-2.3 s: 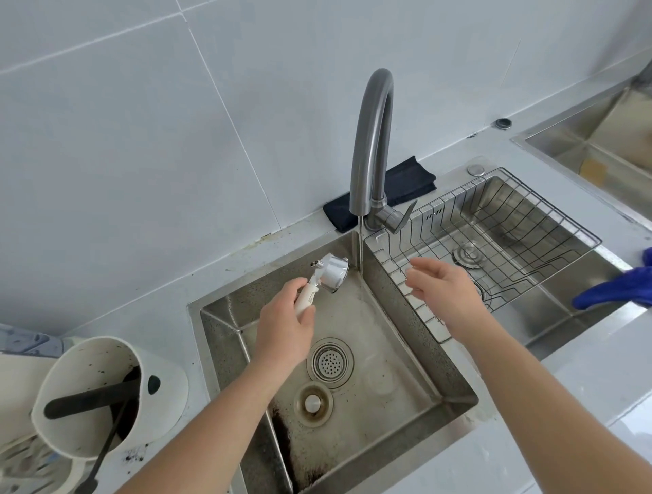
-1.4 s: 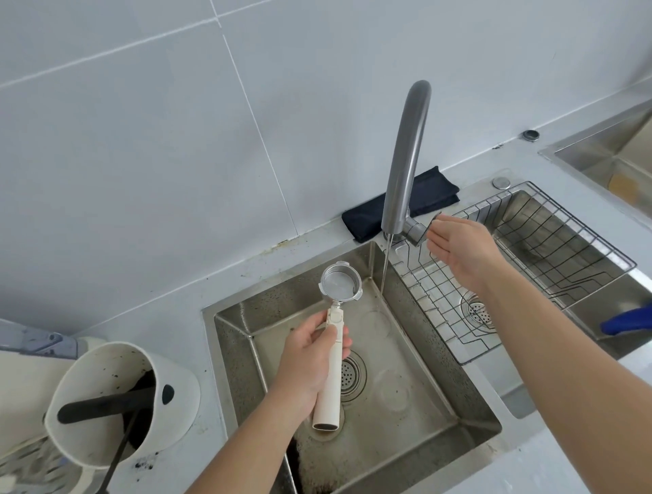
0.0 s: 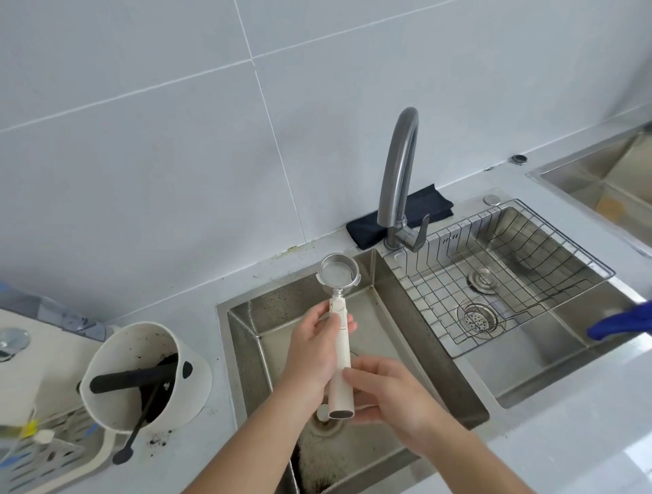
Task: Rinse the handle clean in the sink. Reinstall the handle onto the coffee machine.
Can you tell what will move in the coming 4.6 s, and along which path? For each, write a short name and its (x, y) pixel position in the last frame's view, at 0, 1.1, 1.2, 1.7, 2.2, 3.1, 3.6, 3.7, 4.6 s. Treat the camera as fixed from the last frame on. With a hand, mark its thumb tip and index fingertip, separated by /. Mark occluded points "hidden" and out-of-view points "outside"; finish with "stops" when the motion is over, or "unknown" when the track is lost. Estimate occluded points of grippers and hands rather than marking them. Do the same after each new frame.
portafilter with cream handle: (339, 332) (374, 347) (374, 347) (367, 353) (335, 385) outside outside outside outside
left hand: (337, 314)/(342, 301) (375, 347)/(383, 327) (374, 348)/(383, 327) (356, 345)/(365, 326) (334, 361)/(339, 354) outside/(201, 488) outside outside outside
right hand: (339, 375)/(333, 381) (404, 410)/(415, 396) (404, 409)/(414, 395) (389, 406)/(393, 398) (356, 431)/(338, 427) outside outside outside outside

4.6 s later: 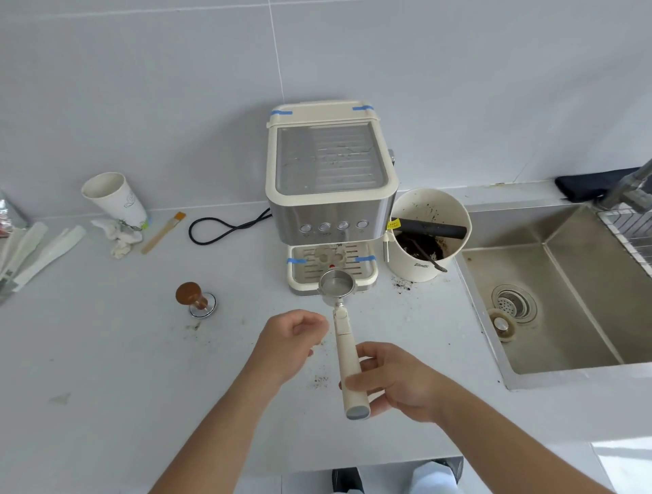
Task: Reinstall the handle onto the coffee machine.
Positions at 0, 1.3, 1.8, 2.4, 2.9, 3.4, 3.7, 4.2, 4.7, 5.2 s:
portafilter with cream handle: (345, 341) (326, 266) (306, 260) (298, 259) (285, 260) (275, 253) (278, 257) (312, 265) (326, 265) (329, 265)
left hand: (325, 323)/(327, 323) (348, 169)/(346, 148) (347, 165)/(347, 147) (345, 164)/(345, 147) (345, 164)/(344, 149) (345, 163)/(343, 148) (345, 162)/(343, 148) (344, 165)/(343, 147) (348, 176)/(346, 147) (345, 177)/(344, 147)
right hand: (347, 390)/(340, 371) (314, 296)/(311, 276) (281, 275)/(290, 261) (276, 267)/(289, 252) (259, 265)/(278, 254) (249, 252)/(270, 246) (250, 262)/(271, 251) (287, 293)/(294, 265) (303, 299)/(312, 276) (305, 299)/(309, 274)

